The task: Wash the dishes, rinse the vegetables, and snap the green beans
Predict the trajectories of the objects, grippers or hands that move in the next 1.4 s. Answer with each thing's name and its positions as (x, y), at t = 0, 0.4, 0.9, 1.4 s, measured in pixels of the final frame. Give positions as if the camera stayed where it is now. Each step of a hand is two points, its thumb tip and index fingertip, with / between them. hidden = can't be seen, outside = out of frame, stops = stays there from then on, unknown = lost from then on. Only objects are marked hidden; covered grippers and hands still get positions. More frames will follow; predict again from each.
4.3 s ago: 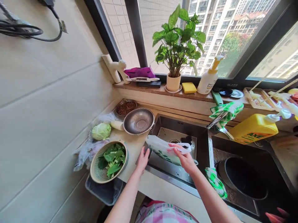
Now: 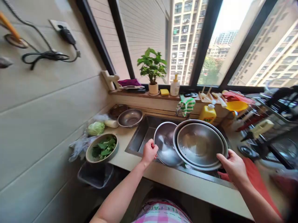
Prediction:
steel mixing bowl: (168, 144) (137, 121) (132, 136) (167, 170)
stack of large steel bowls: (200, 145) (164, 125) (208, 165) outside
left hand: (157, 146)/(153, 148) (136, 128)/(137, 130) (121, 145)/(118, 147) (158, 184)/(151, 187)
right hand: (217, 153)/(219, 157) (166, 131)/(166, 133) unknown

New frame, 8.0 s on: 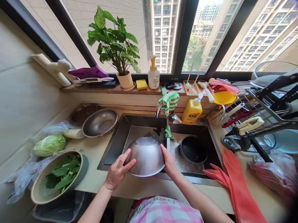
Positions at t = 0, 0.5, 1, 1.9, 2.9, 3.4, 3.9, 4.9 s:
plastic bag of green beans: (152, 148) (153, 146) (155, 150) (148, 153) (153, 157) stops
steel mixing bowl: (145, 157) (199, 150) stops
long green bean: hidden hidden hidden (158, 168) (182, 154) (199, 148) (194, 163) (182, 173)
left hand: (125, 163)/(134, 159) (159, 160)/(162, 152) (150, 137)/(151, 140) (145, 139)/(149, 137) (182, 160)/(180, 161) (204, 145)/(198, 147) (193, 144)/(192, 144) (177, 145)/(178, 147)
right hand: (162, 158)/(161, 146) (199, 162)/(199, 158) (185, 163)/(183, 164) (158, 161)/(157, 162) (180, 156)/(181, 160) (200, 142)/(198, 147) (193, 141)/(191, 144) (174, 145)/(174, 143)

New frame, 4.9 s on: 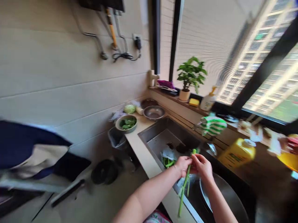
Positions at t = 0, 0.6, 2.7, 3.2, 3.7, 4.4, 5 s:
long green bean: (186, 181) (98, 192) outside hidden outside outside (210, 183)
left hand: (196, 157)/(195, 160) (101, 177)/(96, 181) outside outside unknown
right hand: (193, 154)/(193, 156) (101, 174)/(105, 175) outside unknown

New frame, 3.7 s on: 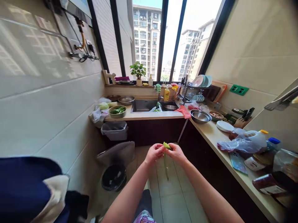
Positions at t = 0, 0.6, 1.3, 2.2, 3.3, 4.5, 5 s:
long green bean: (165, 157) (168, 100) (169, 96) (166, 100) (168, 100) stops
left hand: (165, 146)/(163, 146) (170, 94)/(168, 97) (169, 92)/(168, 94) (169, 95)/(167, 97) (170, 97)/(169, 99) stops
right hand: (163, 149)/(166, 151) (168, 98)/(168, 99) (168, 92)/(169, 95) (169, 96)/(168, 98) (170, 97)/(169, 99) (169, 99)/(170, 101) (170, 97)/(170, 99)

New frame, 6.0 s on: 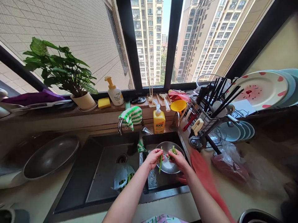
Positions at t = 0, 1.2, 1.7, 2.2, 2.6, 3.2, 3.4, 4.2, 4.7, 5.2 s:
long green bean: (161, 161) (161, 158) (165, 155) (168, 158) (162, 164) stops
long green bean: hidden hidden hidden hidden (123, 189) (118, 183) (131, 169) (151, 171) (160, 154) (161, 153)
left hand: (165, 150)/(162, 152) (163, 149)/(160, 151) (161, 149)/(159, 150) (166, 162)/(164, 157) (123, 187)/(124, 188) (118, 183)/(120, 183) (134, 172)/(135, 171) (161, 155)/(159, 157) stops
right hand: (167, 151)/(169, 152) (165, 156)/(165, 158) (168, 155)/(169, 157) (169, 160)/(170, 156) (169, 160)/(168, 159) (128, 183)/(125, 175) (133, 175)/(132, 172) (158, 159)/(159, 161) (161, 153)/(162, 154) (160, 154)/(161, 154)

